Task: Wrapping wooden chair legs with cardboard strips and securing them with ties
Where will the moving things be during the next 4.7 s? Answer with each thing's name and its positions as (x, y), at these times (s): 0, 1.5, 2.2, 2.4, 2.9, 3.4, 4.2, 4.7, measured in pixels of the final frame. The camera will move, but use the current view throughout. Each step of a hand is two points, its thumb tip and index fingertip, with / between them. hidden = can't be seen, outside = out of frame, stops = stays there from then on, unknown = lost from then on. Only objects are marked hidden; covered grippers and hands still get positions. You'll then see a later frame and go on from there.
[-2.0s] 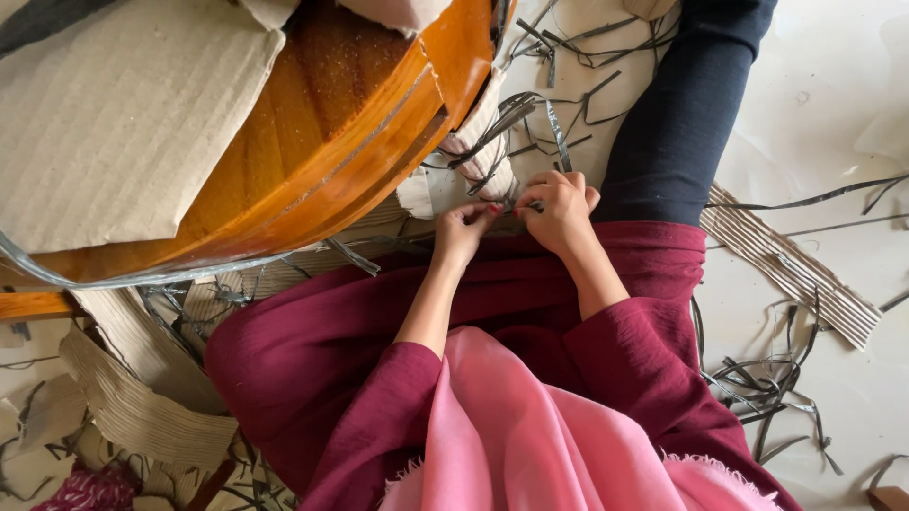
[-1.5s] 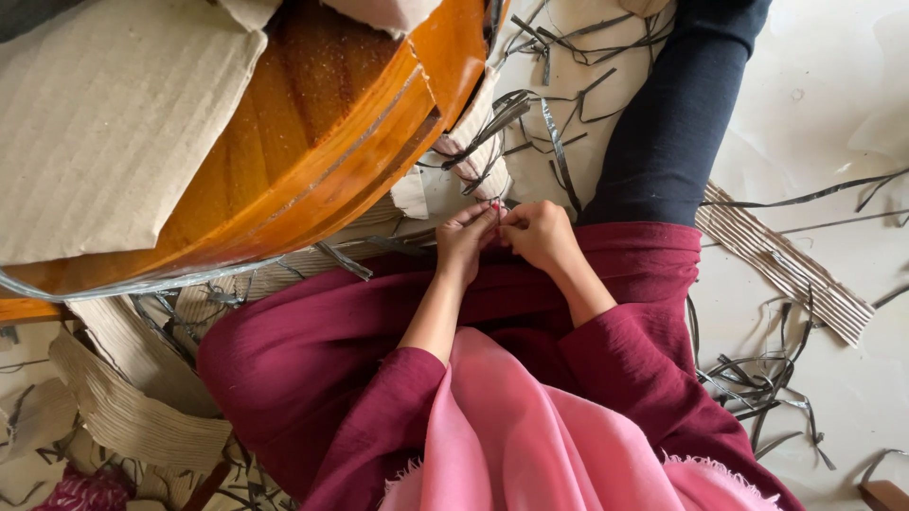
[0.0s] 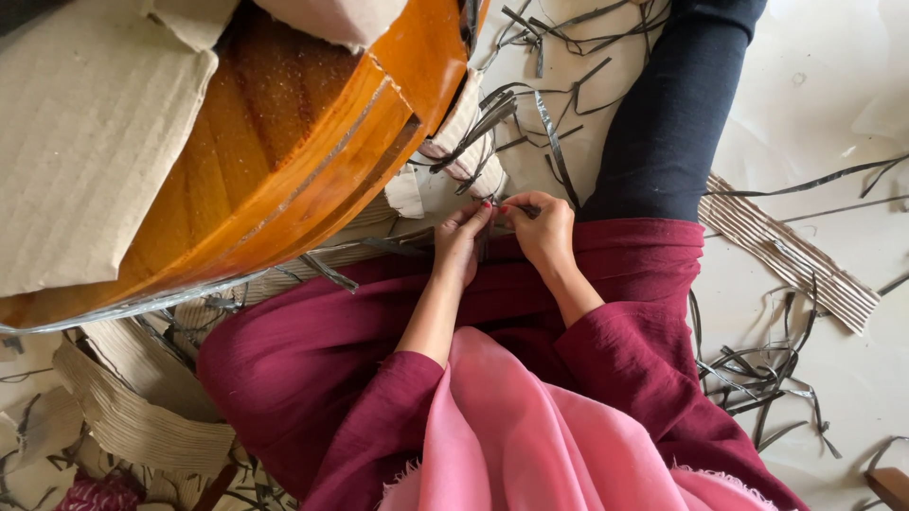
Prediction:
left hand: (492, 205)/(488, 202) (484, 212)/(485, 206) (493, 209)/(488, 205) (492, 210)/(487, 208) (489, 211)/(484, 208) (487, 212)/(484, 213) (486, 211)/(479, 209) (473, 211)/(471, 214)
right hand: (508, 211)/(504, 203) (492, 205)/(494, 197) (488, 211)/(498, 198) (490, 206)/(501, 195) (497, 203)/(505, 194) (499, 216)/(496, 225) (498, 211)/(495, 217) (500, 206)/(497, 213)

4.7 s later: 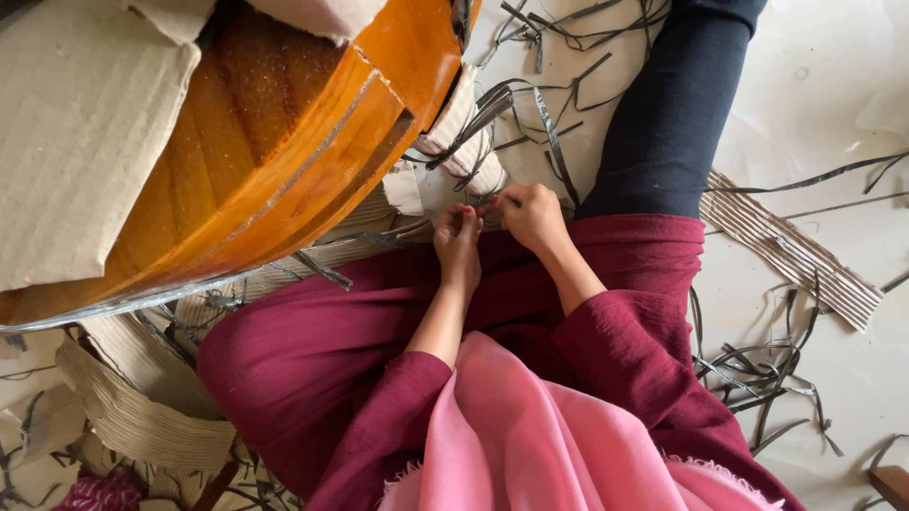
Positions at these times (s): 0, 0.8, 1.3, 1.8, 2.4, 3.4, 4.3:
wooden chair padded with cardboard: (185, 135) (185, 135) (176, 142) (197, 125) (267, 46) outside outside
black plastic tie: (481, 202) (484, 192) hidden hidden hidden (473, 260) (425, 296)
left hand: (470, 207)/(468, 210) (484, 231)/(468, 214) unknown
right hand: (497, 201)/(494, 208) (510, 175)/(509, 163) (450, 161)/(467, 164) (453, 159)/(468, 152) (489, 172)/(496, 138) (463, 206)/(481, 206) (435, 243)/(440, 239)

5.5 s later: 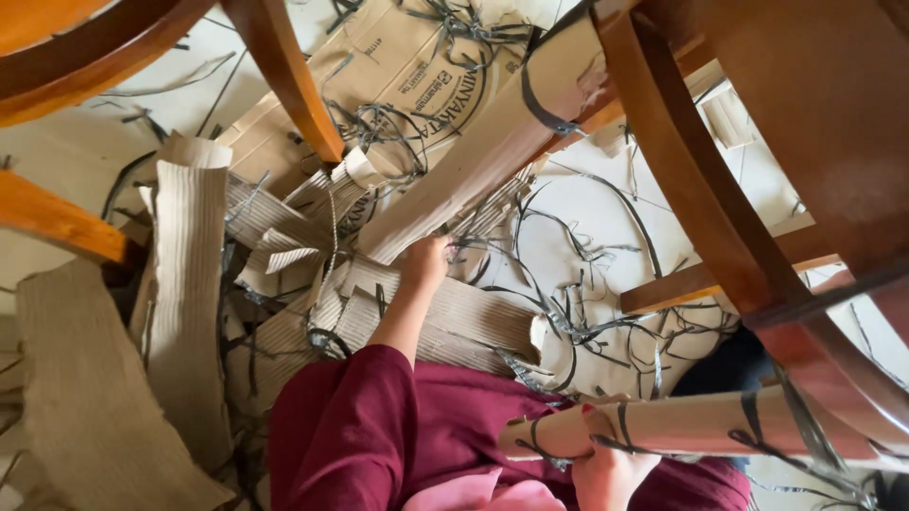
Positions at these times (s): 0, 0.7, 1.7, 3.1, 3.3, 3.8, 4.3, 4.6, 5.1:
wooden chair padded with cardboard: (753, 185) outside (866, 381) (775, 278) (833, 310) outside (875, 285) (793, 302) (773, 338)
short corrugated cardboard strip: (490, 213) (467, 351) (495, 374) (596, 447) stops
tangled bunch of black plastic ties: (490, 255) (459, 389) (552, 426) (624, 498) stops
left hand: (448, 249)/(451, 243) (445, 428)/(442, 435) outside (454, 372)/(402, 348) (458, 376)/(420, 347) (492, 372)/(469, 351) (483, 312)/(455, 271) (481, 299)/(458, 260) (454, 320)/(391, 291)
right hand: (579, 416)/(577, 411) (524, 371)/(544, 366) (416, 378)/(450, 353) (613, 276)/(635, 263) (624, 291)/(647, 281) (659, 339)/(683, 335) (643, 315)/(672, 307) (641, 307)/(676, 306) (541, 375)/(562, 356)

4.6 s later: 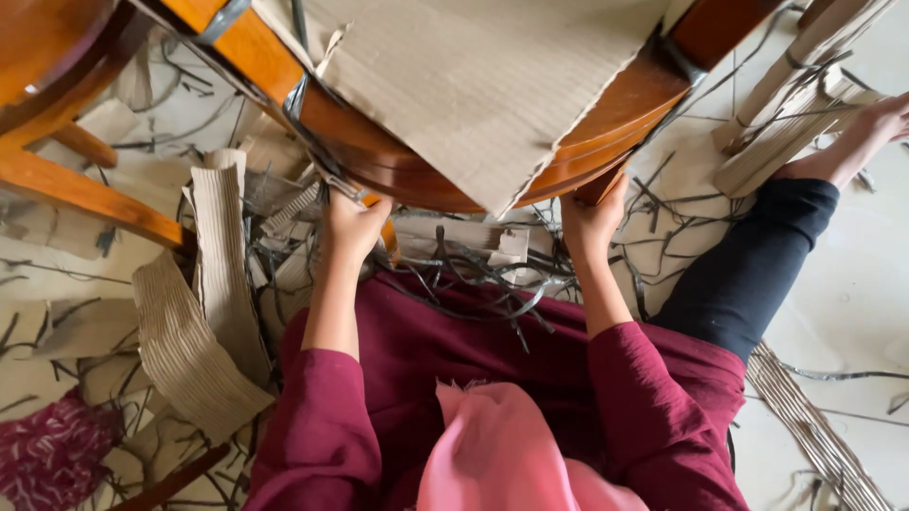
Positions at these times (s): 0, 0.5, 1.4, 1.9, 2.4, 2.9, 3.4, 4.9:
wooden chair padded with cardboard: (476, 71) (472, 106) (491, 115) (447, 119) stops
short corrugated cardboard strip: (462, 238) (462, 238) (489, 240) (483, 251) (524, 258) (575, 238) (657, 214) (617, 210)
tangled bunch of black plastic ties: (469, 281) (469, 281) (483, 281) (485, 302) (484, 284) stops
left hand: (384, 194)/(366, 170) (401, 235)/(342, 217) (394, 231)/(371, 210) (418, 256)/(357, 225) (420, 284)/(376, 251) (533, 255)/(536, 251) (551, 278)/(548, 241) (527, 340)/(549, 321)
right hand: (566, 186)/(600, 177) (519, 287)/(535, 265) (552, 273)/(570, 276) (554, 279)/(571, 256) (595, 274)/(612, 224) (580, 267)/(621, 201) (642, 235)/(645, 236) (600, 240)/(638, 235)

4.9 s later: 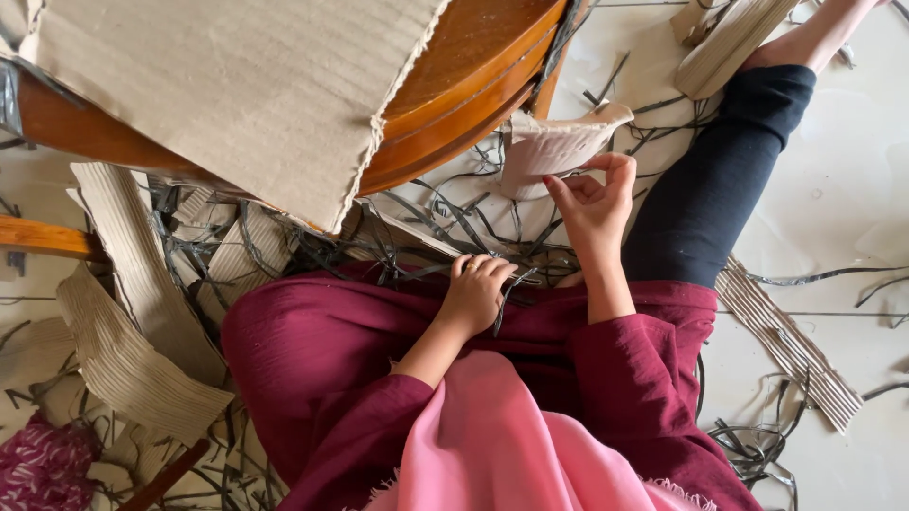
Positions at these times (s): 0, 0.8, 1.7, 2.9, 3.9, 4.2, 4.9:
short corrugated cardboard strip: (557, 146) (563, 158) (538, 145) (547, 153) stops
black plastic tie: (514, 281) (517, 280) (505, 276) (469, 279) (521, 262) (550, 238) (601, 198)
left hand: (493, 292)/(513, 269) (502, 297)/(516, 269) (490, 313)/(510, 290) (441, 311)/(450, 286) (476, 252)/(484, 265) (566, 265)/(551, 221) (495, 207)/(500, 195)
right hand: (550, 178)/(592, 166) (549, 193)/(581, 213) (550, 174)/(563, 175) (497, 277)/(490, 275) (565, 272)/(567, 284) (558, 248)/(557, 246) (669, 200)/(659, 202)

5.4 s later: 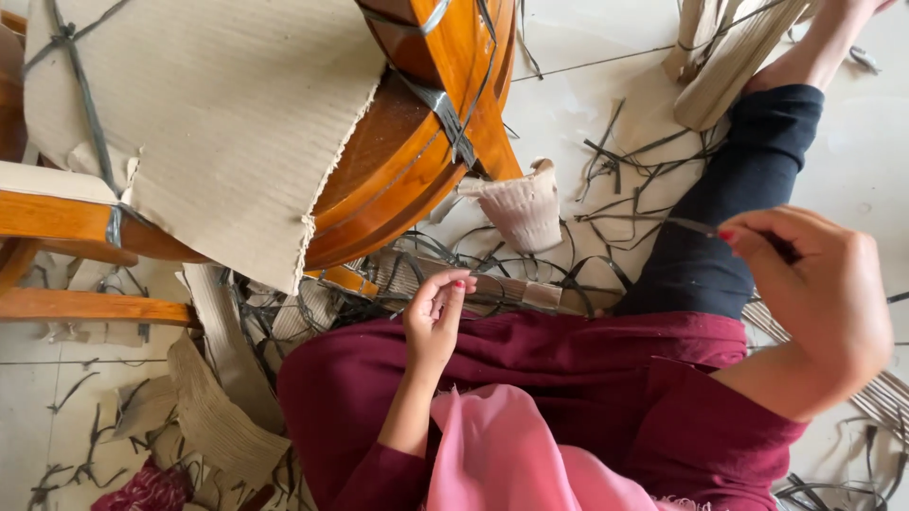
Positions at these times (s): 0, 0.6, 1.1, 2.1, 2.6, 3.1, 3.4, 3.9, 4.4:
short corrugated cardboard strip: (520, 207) (520, 207) (520, 207) (520, 207) (520, 207) (504, 201) (492, 187) (506, 179) (504, 178)
black plastic tie: (675, 221) (684, 166) (566, 154) (524, 171) (541, 170) (475, 216) (449, 216) (483, 221) (484, 223)
left hand: (460, 286)/(467, 275) (473, 271)/(481, 261) (442, 221)/(416, 202) (456, 199)/(445, 187) (452, 218)/(463, 227) (473, 232)/(482, 254) (434, 244)/(454, 258) (486, 237)/(490, 257) (497, 242)/(496, 255)
right hand: (735, 232)/(725, 232) (745, 187)/(736, 187) (581, 153)/(580, 164) (548, 162)/(551, 171) (558, 216)/(567, 178) (478, 179)/(532, 163) (466, 196)/(511, 198) (479, 177)/(488, 196) (473, 168)/(483, 191)

